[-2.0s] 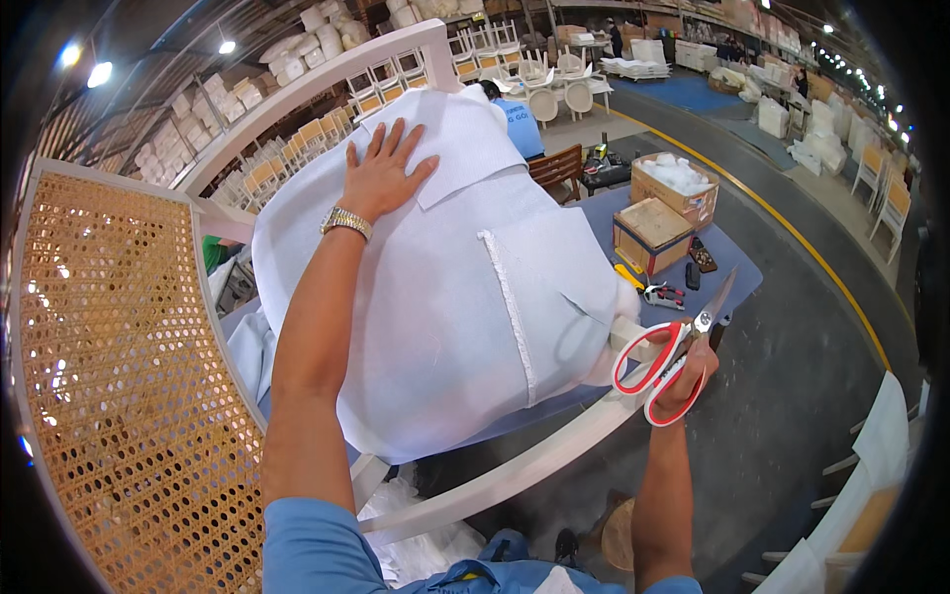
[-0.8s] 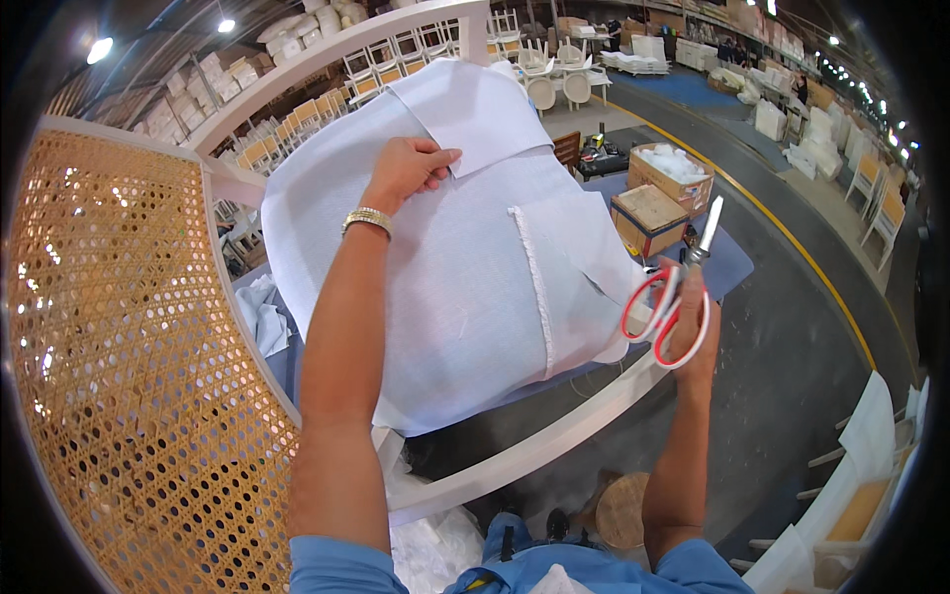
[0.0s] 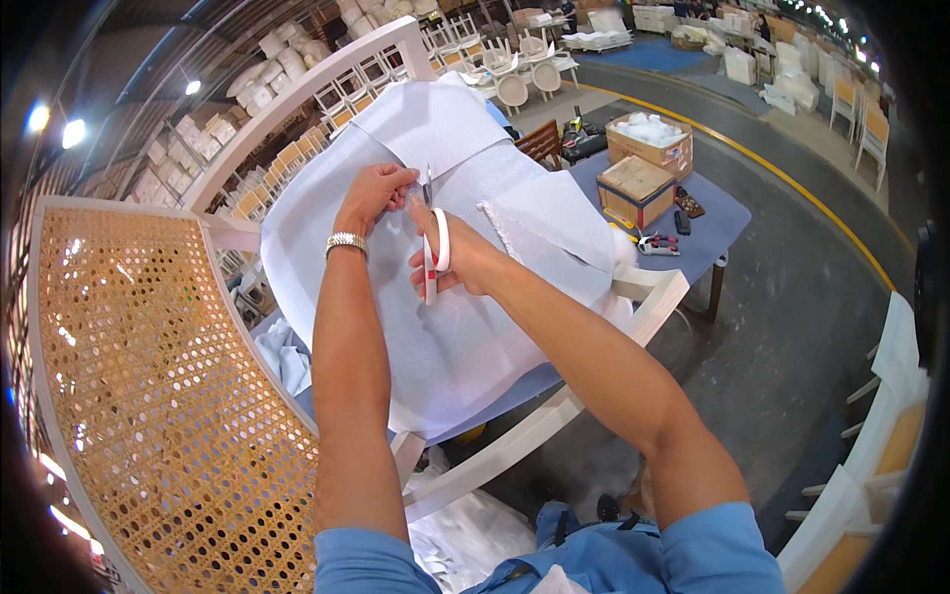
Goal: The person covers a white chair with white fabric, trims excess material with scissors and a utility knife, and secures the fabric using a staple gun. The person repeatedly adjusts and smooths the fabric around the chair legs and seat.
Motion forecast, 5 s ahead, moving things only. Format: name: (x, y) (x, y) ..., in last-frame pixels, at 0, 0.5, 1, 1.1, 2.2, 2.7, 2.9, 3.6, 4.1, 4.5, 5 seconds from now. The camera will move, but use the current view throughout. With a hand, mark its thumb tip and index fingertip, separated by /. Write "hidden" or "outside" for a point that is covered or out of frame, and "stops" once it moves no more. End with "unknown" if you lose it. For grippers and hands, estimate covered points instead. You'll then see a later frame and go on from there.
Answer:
red and white scissors: (432, 230) (427, 219) (427, 192) (423, 197) (424, 167) (427, 144) (425, 145) (417, 127) (410, 125) (410, 120) (638, 172)
white cane-back chair: (371, 327) (371, 327) (371, 327) (371, 327) (371, 327) (371, 327) (371, 327) (371, 327) (371, 327) (371, 327) (407, 278)
white upholstery fabric: (438, 264) (440, 266) (439, 257) (436, 264) (435, 255) (435, 248) (431, 246) (425, 241) (425, 233) (422, 227) (477, 221)
left hand: (417, 177)/(410, 189) (415, 176)/(410, 186) (409, 170)/(410, 184) (406, 170)/(409, 185) (397, 172)/(392, 185) (395, 172)/(400, 173) (395, 171)/(397, 177) (389, 175)/(390, 182) (389, 175)/(390, 183) (384, 173)/(388, 181) (366, 161)/(378, 167)
right hand: (414, 198)/(417, 232) (405, 192)/(418, 229) (407, 163)/(408, 204) (403, 163)/(403, 208) (402, 133)/(411, 175) (408, 112)/(407, 156) (405, 117)/(405, 157) (400, 98)/(399, 137) (396, 100)/(409, 132) (397, 97)/(407, 130) (633, 152)/(588, 170)

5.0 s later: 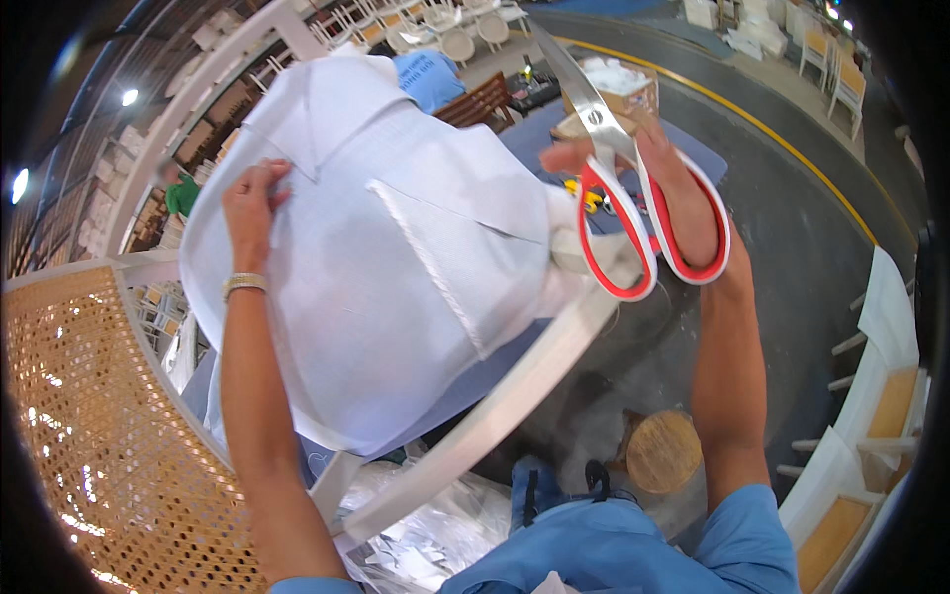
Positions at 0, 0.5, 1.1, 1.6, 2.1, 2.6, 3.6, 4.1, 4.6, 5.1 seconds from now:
red and white scissors: (626, 166) (405, 104) (468, 104) (586, 237) (577, 225) stops
white cane-back chair: (319, 319) (311, 237) (321, 223) (320, 215) (319, 248) (315, 245) (307, 249) stops
white upholstery fabric: (378, 252) (345, 229) (338, 217) (339, 183) (322, 216) (321, 214) (320, 240) stops
small white batting tuft: hidden hidden hidden hidden (372, 253) (491, 353) (365, 235) (351, 253) (408, 314) (469, 374)
left hand: (265, 164)/(283, 167) (226, 159)/(234, 157) (275, 210)/(260, 208) (273, 163)/(290, 196) (205, 241)/(234, 257) (215, 254)/(218, 261) (347, 307)/(336, 280) (343, 312)/(340, 307) (351, 320)/(347, 330) (405, 358)/(375, 352)
right hand: (612, 125)/(541, 149) (392, 81)/(381, 88) (446, 69)/(424, 72) (587, 239)/(588, 220) (399, 249)/(384, 237) (491, 339)/(487, 345) (373, 233)/(351, 237) (372, 250)/(358, 248) (379, 258)/(374, 250) (488, 382)/(470, 390)

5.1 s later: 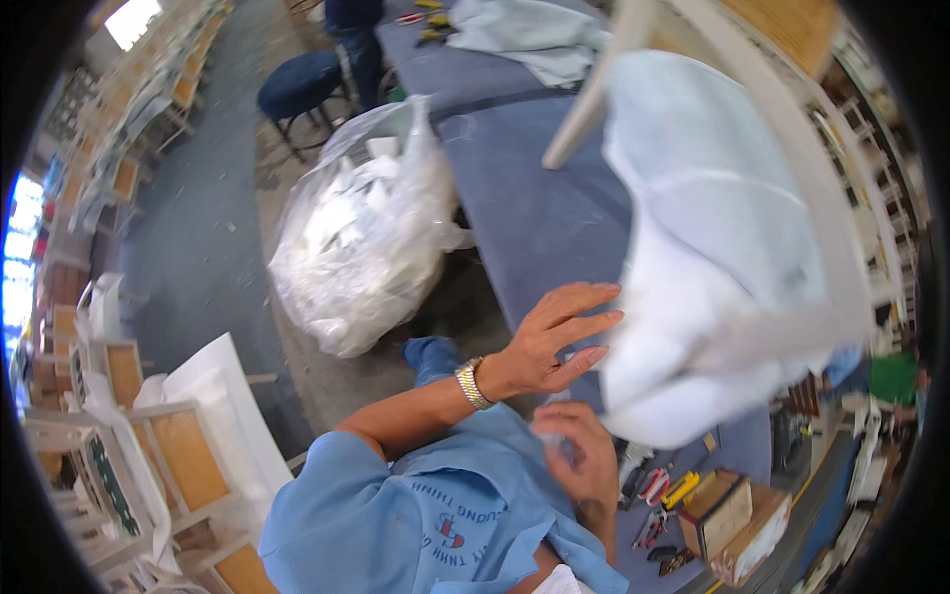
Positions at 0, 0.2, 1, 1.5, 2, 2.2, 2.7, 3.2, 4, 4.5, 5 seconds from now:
yellow utility knife: (681, 489) (681, 489) (681, 489) (681, 489) (704, 476) (649, 478) (632, 427) (712, 465) (638, 476) (564, 455) (575, 478)
red and black pliers: (653, 527) (653, 527) (653, 527) (653, 527) (653, 527) (653, 527) (653, 527) (649, 518) (660, 493) (596, 469) (598, 500)
small white batting tuft: (555, 423) (465, 334) hidden hidden hidden hidden hidden hidden hidden hidden hidden
left hand: (594, 345)/(612, 312) (443, 287)/(445, 272) (425, 276)/(422, 280) (506, 419)/(511, 411) (533, 438)/(531, 419) (654, 464)/(657, 453) (644, 406)/(642, 406) (708, 462)/(708, 454) (633, 474)/(640, 454) (563, 453)/(572, 427) (572, 479)/(583, 462)
right hand: (539, 442)/(536, 421) (471, 326)/(467, 317) (540, 468)/(544, 465) (671, 488)/(675, 489) (695, 474)/(698, 480) (660, 476)/(658, 470) (639, 523)/(644, 521) (637, 522)/(650, 525) (651, 505)/(651, 500) (586, 484)/(587, 477) (588, 516)/(590, 518)

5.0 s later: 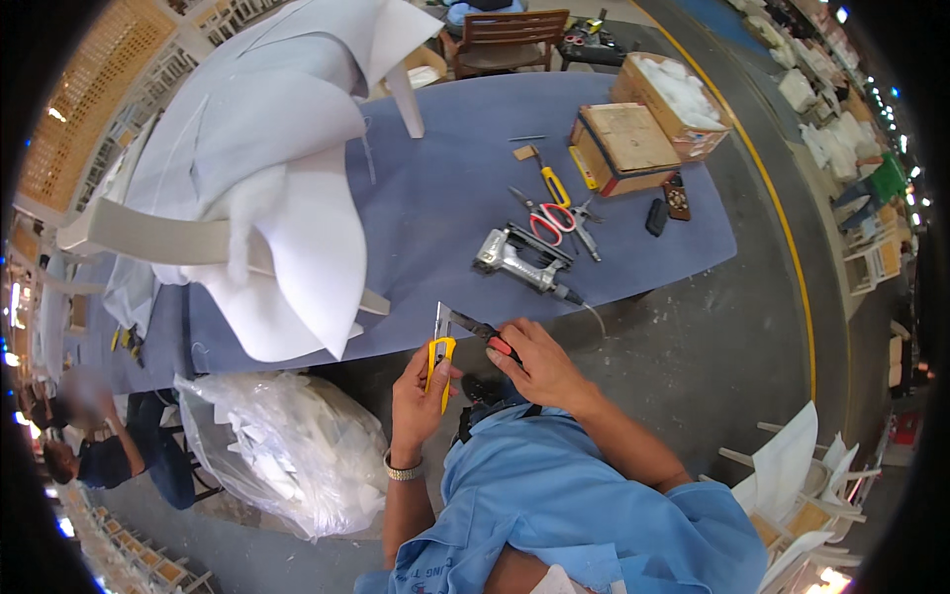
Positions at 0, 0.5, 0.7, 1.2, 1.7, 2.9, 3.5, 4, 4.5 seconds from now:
yellow utility knife: (439, 364) (526, 336) (570, 320) (640, 299) (586, 305) (420, 233) (367, 259) (321, 261) (357, 289)
red and black pliers: (487, 336) (576, 319) (649, 314) (673, 289) (632, 297) (603, 219) stops
white foam piece: hidden hidden hidden hidden hidden (330, 245) (295, 252) (283, 257) (296, 266)
left hand: (448, 363)/(444, 341) (529, 330)/(531, 324) (572, 315)/(568, 315) (641, 301)/(629, 294) (593, 311)/(573, 292) (307, 261)/(287, 256) (306, 258)/(308, 288) (295, 264)/(300, 286) (292, 270)/(301, 296)
right hand: (495, 355)/(508, 348) (576, 339)/(578, 348) (644, 326)/(636, 330) (668, 294)/(663, 301) (629, 302)/(630, 307) (420, 241)/(402, 230) (367, 275)/(375, 252) (330, 281)/(343, 258) (370, 308)/(373, 288)

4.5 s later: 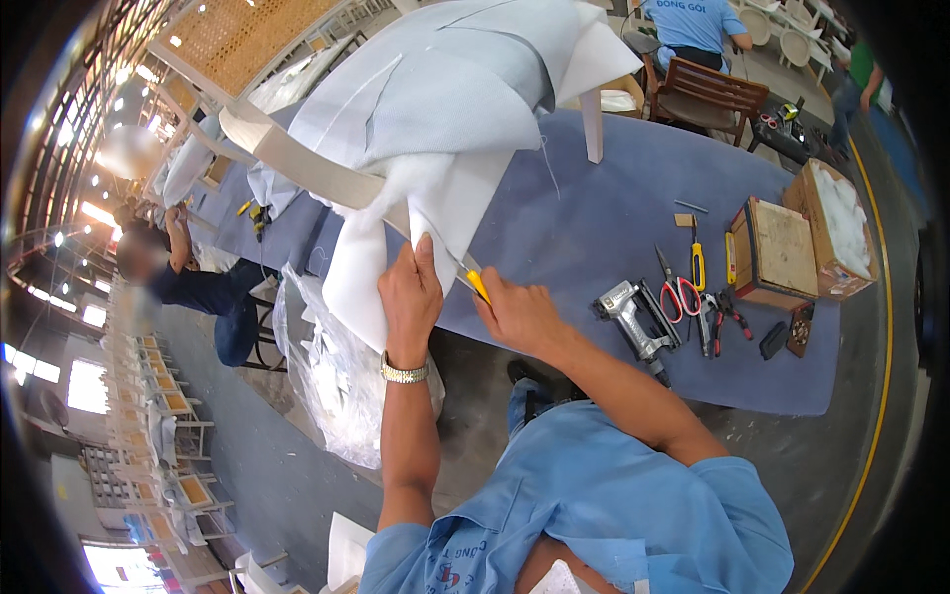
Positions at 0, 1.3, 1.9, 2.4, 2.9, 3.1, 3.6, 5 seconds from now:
white cane-back chair: (393, 104) (393, 104) (393, 104) (393, 104) (393, 104) (393, 104) (346, 135) (384, 89)
white upholstery fabric: (438, 89) (438, 89) (438, 89) (438, 89) (438, 89) (438, 89) (294, 145) (445, 73)
yellow utility knife: (475, 279) (452, 229) (456, 224) (591, 300) (656, 234) (626, 161) (319, 200) (720, 185)
white foam piece: (430, 238) (421, 260) (427, 258) (473, 359) (486, 375) (440, 386) hidden hidden
left hand: (425, 239)/(425, 263) (412, 241)/(422, 255) (417, 244)/(431, 247) (475, 345)/(470, 340) (482, 371)/(463, 371) (429, 384)/(424, 391) (307, 339)/(293, 350) (214, 254)/(212, 237)
right hand: (480, 300)/(490, 284) (453, 243)/(460, 221) (456, 238)/(461, 209) (582, 299)/(592, 290) (660, 211)/(652, 215) (654, 134)/(607, 118) (277, 182)/(322, 86) (669, 169)/(673, 135)

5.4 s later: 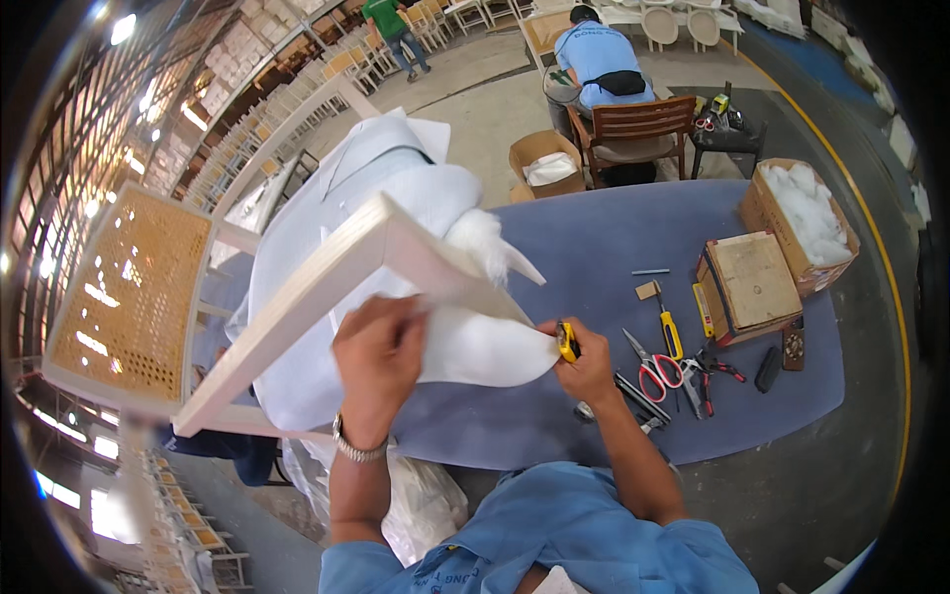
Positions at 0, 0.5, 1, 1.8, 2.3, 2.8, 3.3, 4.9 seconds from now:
yellow utility knife: (568, 342) (571, 352) (663, 399) (526, 345) (547, 354) (568, 392) (514, 342) (680, 361)
white foam piece: (520, 349) (525, 360) (546, 353) (549, 316) (545, 323) (549, 320) (548, 313) (616, 454)
left hand: (408, 309)/(407, 301) (444, 344)/(449, 316) (489, 349)/(510, 318) (521, 306)/(525, 286) (521, 314)/(526, 292) (527, 310)/(530, 289) (529, 305)/(528, 284) (609, 466)/(599, 460)
right hand: (544, 350)/(546, 329) (540, 369)/(539, 359) (661, 379)/(666, 366) (528, 353)/(531, 333) (553, 366)/(554, 346) (564, 397)/(569, 380) (511, 355)/(519, 332) (678, 395)/(689, 377)

